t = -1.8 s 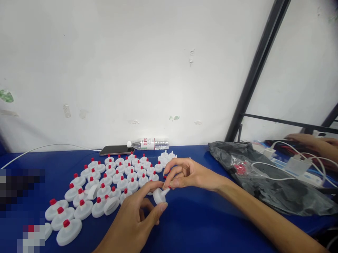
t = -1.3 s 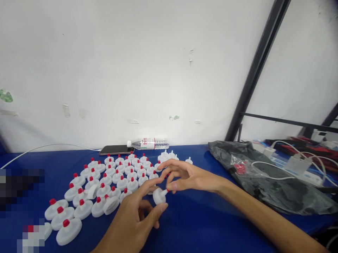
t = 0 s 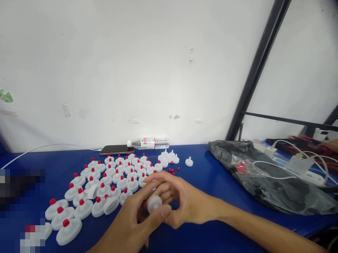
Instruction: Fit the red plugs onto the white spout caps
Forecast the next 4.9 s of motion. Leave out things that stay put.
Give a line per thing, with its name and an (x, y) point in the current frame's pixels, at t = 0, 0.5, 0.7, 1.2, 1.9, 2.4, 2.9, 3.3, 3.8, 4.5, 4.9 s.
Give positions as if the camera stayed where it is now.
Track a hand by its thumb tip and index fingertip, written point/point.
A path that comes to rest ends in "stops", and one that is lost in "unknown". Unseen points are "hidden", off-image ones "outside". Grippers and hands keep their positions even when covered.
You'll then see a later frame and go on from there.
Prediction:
white spout cap: (154, 204) (158, 207) (157, 201) (156, 197) (155, 198) (156, 200) (155, 199) (155, 198) (156, 199) (155, 201) (159, 203)
left hand: (173, 204)/(172, 181) (167, 193)/(174, 192) (164, 194)/(170, 187) (160, 186)/(166, 182) (173, 200)/(175, 183) (171, 202)/(169, 182) (171, 203)/(170, 182) (171, 202)/(171, 185) (171, 202)/(177, 188) (169, 199)/(167, 187) (165, 192)/(171, 187)
right hand: (166, 226)/(145, 183) (164, 224)/(142, 197) (160, 217)/(146, 193) (156, 209)/(146, 193) (162, 217)/(149, 190) (160, 215)/(151, 206) (160, 217)/(153, 209) (160, 217)/(153, 211) (160, 219)/(153, 212) (158, 220)/(151, 214) (157, 222)/(150, 216)

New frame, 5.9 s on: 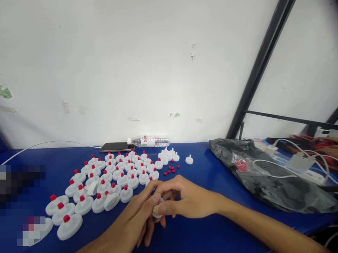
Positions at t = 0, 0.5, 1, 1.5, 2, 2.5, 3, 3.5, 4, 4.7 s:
white spout cap: (158, 208) (158, 208) (159, 208) (159, 209) (159, 208) (159, 211) (161, 209) (167, 205) (169, 213) (169, 215)
left hand: (164, 190)/(172, 194) (163, 188)/(174, 195) (163, 191)/(175, 188) (166, 188)/(176, 193) (165, 189)/(172, 199) (165, 186)/(175, 199) (163, 187)/(172, 201) (163, 187)/(174, 202) (171, 197)/(174, 199) (168, 194)/(174, 193)
right hand: (155, 215)/(152, 216) (155, 217)/(154, 216) (156, 217)/(155, 215) (157, 216)/(155, 215) (157, 215)/(155, 216) (159, 212)/(155, 213) (159, 200)/(152, 212) (159, 192)/(156, 209) (157, 214)/(166, 215) (159, 215)/(163, 219)

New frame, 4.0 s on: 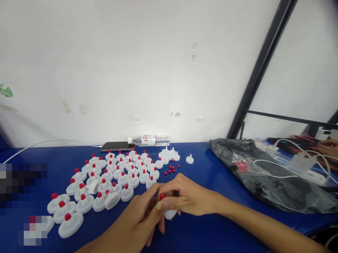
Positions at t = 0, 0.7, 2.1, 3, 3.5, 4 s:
white spout cap: (170, 212) (170, 214) (156, 198) (160, 195) (167, 181) (163, 186)
small red plug: (162, 197) hidden hidden (166, 183) (169, 173) (163, 180)
left hand: (172, 196)/(174, 198) (169, 193)/(174, 192) (168, 192)/(166, 184) (159, 184)/(166, 200) (167, 197)/(167, 218) (169, 202)/(166, 224)
right hand: (158, 212)/(166, 214) (160, 214)/(163, 218) (159, 216)/(159, 203) (160, 194)/(165, 189) (164, 180)/(165, 179) (187, 153)/(188, 152)

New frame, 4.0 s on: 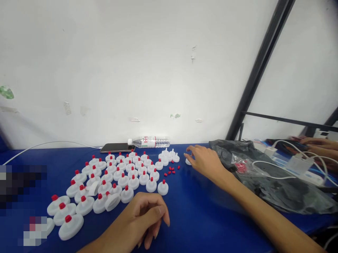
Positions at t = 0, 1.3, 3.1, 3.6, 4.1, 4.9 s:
white spout cap: (189, 161) (163, 199) hidden hidden hidden (159, 191)
left hand: (169, 203)/(167, 225) (174, 199)/(167, 196) unknown
right hand: (187, 154)/(188, 153) (173, 157)/(171, 159) (179, 184)/(183, 184) (175, 188)/(177, 186) (175, 185)/(175, 186) (169, 186)/(168, 188)

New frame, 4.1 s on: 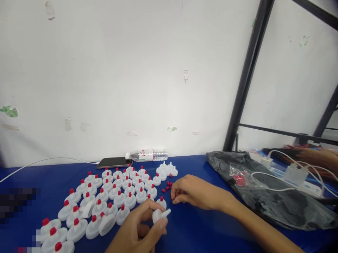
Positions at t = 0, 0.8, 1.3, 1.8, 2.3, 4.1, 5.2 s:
white spout cap: hidden (157, 210) (156, 219) (156, 219) (157, 221) (166, 198) (166, 198)
small red plug: hidden (164, 202) hidden hidden hidden (167, 190) (167, 190)
right hand: (174, 203)/(173, 204) (166, 204)/(166, 206) (162, 220)/(152, 204) (161, 232)/(149, 208) (170, 249)/(147, 207) (178, 172)/(173, 167) (168, 183)/(167, 185)

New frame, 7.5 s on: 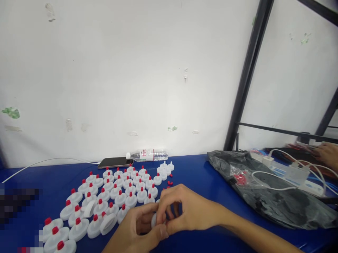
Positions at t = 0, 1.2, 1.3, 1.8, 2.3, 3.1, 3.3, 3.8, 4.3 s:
white spout cap: (155, 221) (180, 173) (181, 179) hidden hidden hidden hidden (181, 178) (181, 178)
white spout cap: (168, 171) (168, 171) (168, 171) (168, 171) (162, 218) (159, 219) (159, 221) (160, 223) (157, 222)
small red plug: hidden hidden hidden hidden hidden (172, 179) (169, 175) (169, 211) hidden
left hand: (174, 227)/(174, 218) (161, 210)/(169, 216) (163, 212)/(169, 216) (164, 218)/(169, 222) (169, 213)/(169, 204) (170, 218)/(165, 213) (174, 223)/(168, 219) (176, 230)/(172, 228) (174, 222)/(174, 223)
right hand: (162, 246)/(154, 228) (179, 170)/(178, 171) (180, 173)/(180, 175) (179, 177)/(166, 168) (168, 208)/(158, 209) (171, 182)/(173, 182) (170, 177)/(168, 174) (169, 228)/(164, 213) (163, 235)/(155, 223)

